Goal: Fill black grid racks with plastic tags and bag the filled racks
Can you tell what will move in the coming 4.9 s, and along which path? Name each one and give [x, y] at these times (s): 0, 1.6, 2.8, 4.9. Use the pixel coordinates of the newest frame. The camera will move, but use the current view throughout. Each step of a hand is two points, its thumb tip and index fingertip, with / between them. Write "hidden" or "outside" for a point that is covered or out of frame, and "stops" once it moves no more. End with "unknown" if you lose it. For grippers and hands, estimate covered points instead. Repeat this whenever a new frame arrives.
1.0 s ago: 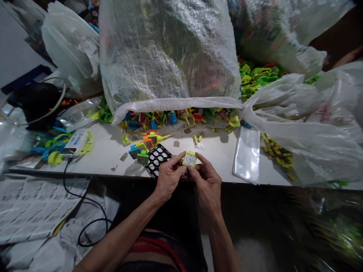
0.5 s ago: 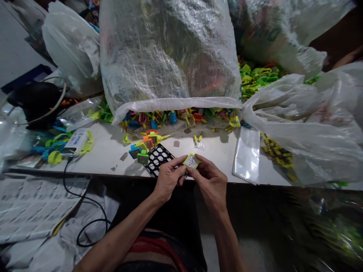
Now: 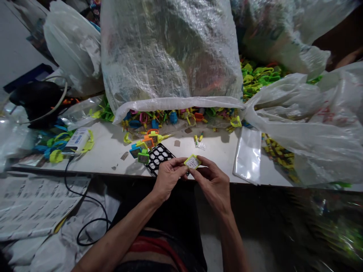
yellow-green toy watch tag: [193, 162] [244, 148] hidden hidden
left hand: [193, 167]/[191, 160] [244, 151]/[241, 151] [238, 141]/[239, 142] [241, 140]/[241, 143]
right hand: [190, 168]/[195, 157] [247, 154]/[245, 148] unknown

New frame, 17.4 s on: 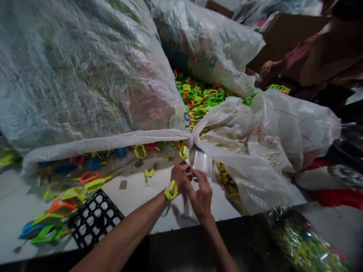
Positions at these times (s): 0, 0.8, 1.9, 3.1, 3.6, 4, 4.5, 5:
yellow-green toy watch tag: [171, 190] [181, 195] [136, 218] [133, 226] [126, 232] [124, 232] [118, 230] [118, 231]
left hand: [194, 170]/[193, 171] [168, 210]/[174, 206] outside/[82, 271] [91, 263]/[92, 269] [92, 259]/[89, 265] [91, 258]/[88, 266] [84, 255]/[85, 258] outside/[94, 255]
right hand: [183, 177]/[185, 169] [171, 225]/[164, 222] [96, 242]/[100, 241] [103, 246]/[105, 245] [95, 257]/[97, 249] [95, 258]/[97, 251] outside/[89, 254] [74, 269]/[91, 250]

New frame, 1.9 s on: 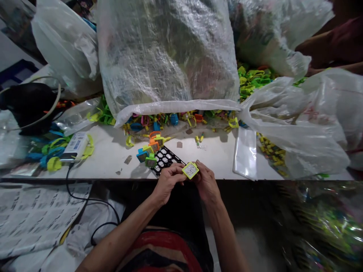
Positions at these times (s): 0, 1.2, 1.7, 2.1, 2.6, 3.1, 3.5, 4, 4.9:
yellow-green toy watch tag: [191, 170] [190, 175] [184, 178] [183, 178] [179, 175] [180, 175] [177, 164] [180, 167] [178, 181]
small yellow plastic clip: [197, 139] [197, 139] [197, 139] [197, 139] [197, 139] [197, 139] [197, 138] [187, 163] [186, 180]
left hand: [188, 177]/[188, 177] [191, 174]/[189, 180] [189, 174]/[185, 179] [186, 174]/[183, 180] [183, 171]/[179, 176] [184, 184]/[181, 178] [179, 167]/[179, 161] [181, 175]/[180, 167] [185, 184]/[183, 183]
right hand: [196, 161]/[191, 166] [197, 167]/[192, 171] [192, 173]/[187, 172] [189, 175]/[185, 174] [184, 179]/[180, 174] [180, 176]/[181, 172] [198, 140]/[197, 141] [189, 163]/[186, 165] [188, 179]/[184, 182]

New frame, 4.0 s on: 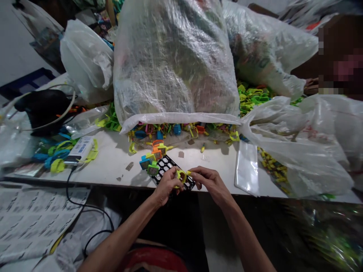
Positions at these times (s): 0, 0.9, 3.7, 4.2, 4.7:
yellow-green toy watch tag: [181, 177] [179, 195] [163, 150] [166, 151] [169, 146]
black grid rack with tags: [171, 173] [171, 173] hidden [161, 173] [161, 171]
small yellow plastic clip: [188, 173] [187, 192] hidden hidden hidden
left hand: [182, 185]/[182, 176] [186, 194]/[183, 193] unknown
right hand: [191, 173]/[187, 175] [189, 189]/[184, 192] [176, 151]/[173, 148] [174, 159]/[173, 160] [165, 163]/[165, 162]

